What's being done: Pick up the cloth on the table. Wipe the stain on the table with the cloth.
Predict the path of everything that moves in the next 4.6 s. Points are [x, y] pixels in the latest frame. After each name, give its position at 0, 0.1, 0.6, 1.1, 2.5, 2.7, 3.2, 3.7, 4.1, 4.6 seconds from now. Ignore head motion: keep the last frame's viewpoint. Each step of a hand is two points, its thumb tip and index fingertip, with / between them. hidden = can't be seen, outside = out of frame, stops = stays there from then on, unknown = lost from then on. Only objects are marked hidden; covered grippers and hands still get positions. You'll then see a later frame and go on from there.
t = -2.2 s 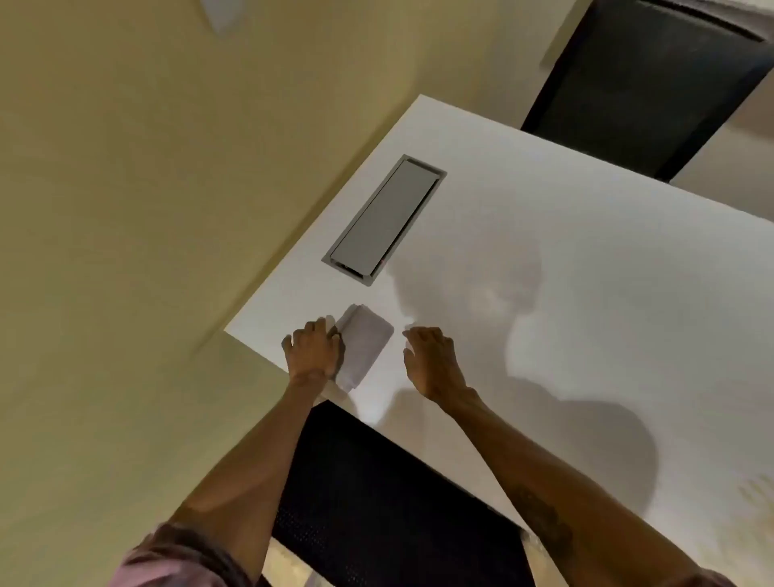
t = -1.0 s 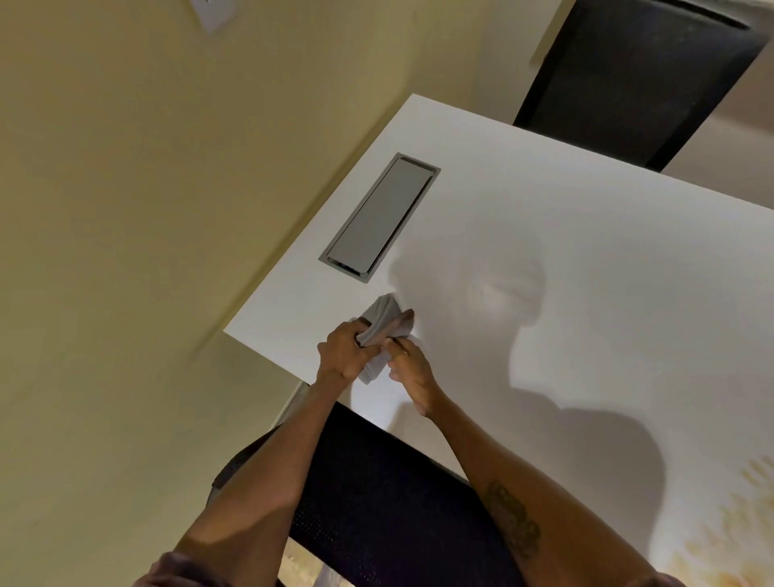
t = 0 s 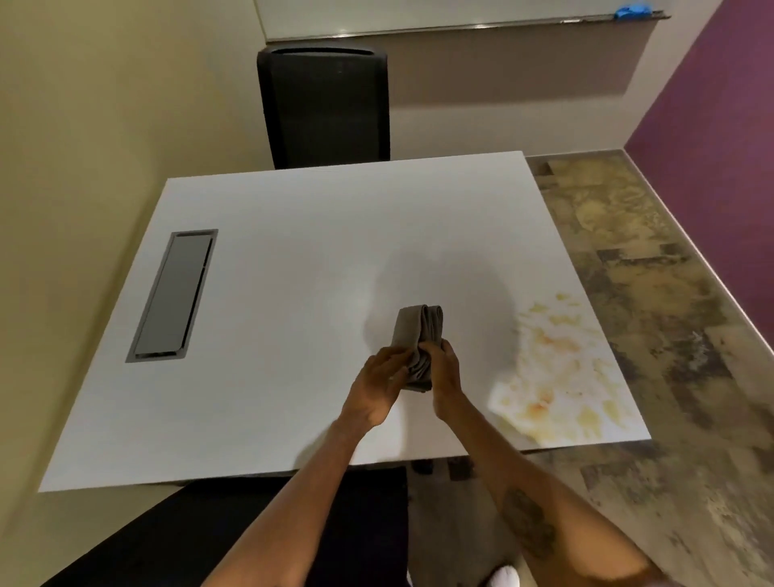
folded gray cloth: [418, 343] [441, 348] [601, 380] [634, 404] [616, 381] [608, 365] [590, 316] [570, 284] [565, 303] [578, 368]
left hand: [402, 367]/[411, 355] [424, 374]/[432, 361] [499, 378]/[503, 366] [476, 366]/[464, 340] [486, 348]/[470, 322] stops
right hand: [423, 346]/[419, 343] [446, 343]/[439, 346] [595, 374]/[606, 386] [616, 403]/[648, 408] [600, 365]/[631, 361] [594, 350]/[624, 344] [579, 306]/[597, 296] [563, 278]/[568, 260] [556, 308]/[554, 285] [564, 375]/[563, 349]

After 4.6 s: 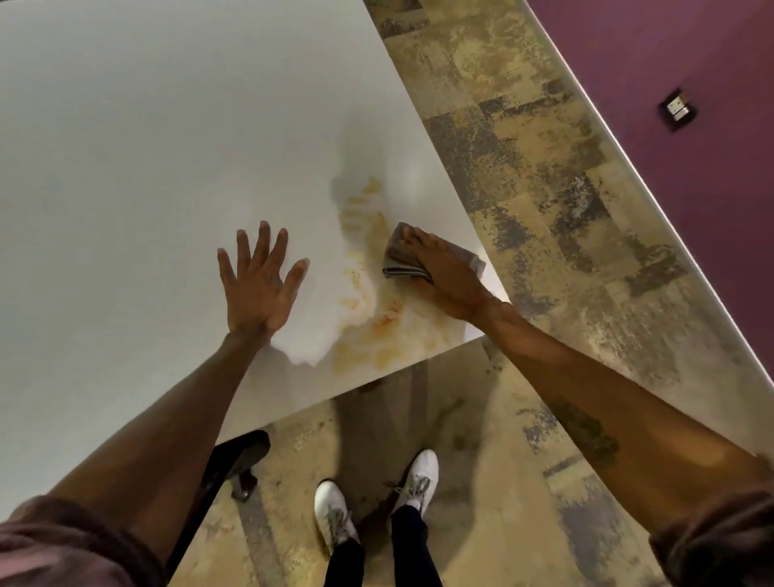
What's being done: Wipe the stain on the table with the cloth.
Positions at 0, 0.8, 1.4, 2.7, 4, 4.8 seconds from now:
folded gray cloth: [428, 257] [423, 306] [406, 247] [367, 285] [352, 216] [325, 343]
left hand: [299, 265]/[279, 234] [300, 284]/[281, 248] [301, 286]/[280, 250] [275, 288]/[272, 254] [256, 296]/[248, 262] [253, 300]/[250, 268]
right hand: [411, 270]/[406, 235] [403, 301]/[430, 275] [385, 232]/[419, 214] [350, 300]/[341, 261] [332, 213]/[342, 181] [309, 359]/[290, 323]

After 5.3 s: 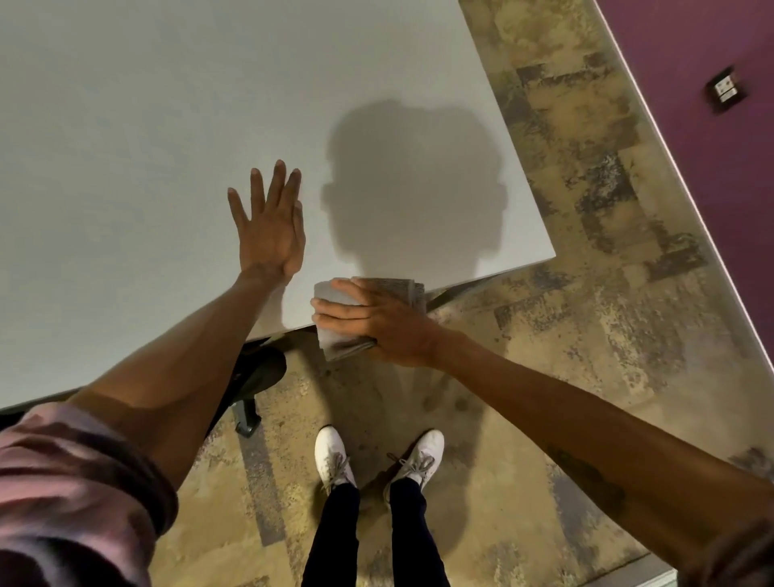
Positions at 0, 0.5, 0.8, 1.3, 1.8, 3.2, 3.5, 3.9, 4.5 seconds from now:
folded gray cloth: [366, 315] [388, 302] [459, 285] [576, 264] [560, 164] [559, 176] [585, 222] [611, 272] [544, 251]
left hand: [293, 204]/[291, 174] [301, 198]/[295, 172] [345, 186]/[328, 159] [365, 189]/[337, 162] [368, 185]/[336, 163] [371, 183]/[334, 162] [375, 182]/[335, 162] [360, 194]/[343, 173] [394, 195]/[385, 194]
right hand: [348, 328]/[319, 313] [360, 322]/[340, 308] [434, 301]/[418, 297] [557, 283]/[530, 269] [557, 152]/[555, 152] [550, 161]/[527, 148] [573, 208]/[547, 198] [601, 260]/[582, 262] [531, 218]/[529, 226]

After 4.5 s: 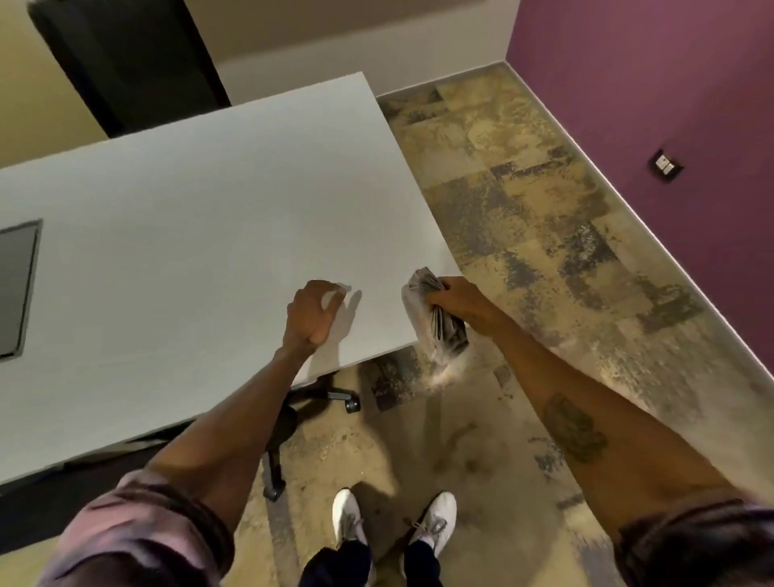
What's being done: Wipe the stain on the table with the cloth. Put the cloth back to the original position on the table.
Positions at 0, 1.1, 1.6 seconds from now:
folded gray cloth: [437, 315] [25, 336] [5, 400]
left hand: [340, 289]/[340, 288] [27, 367]/[31, 370] outside
right hand: [423, 295]/[426, 300] [2, 336]/[49, 331] outside/[27, 350]

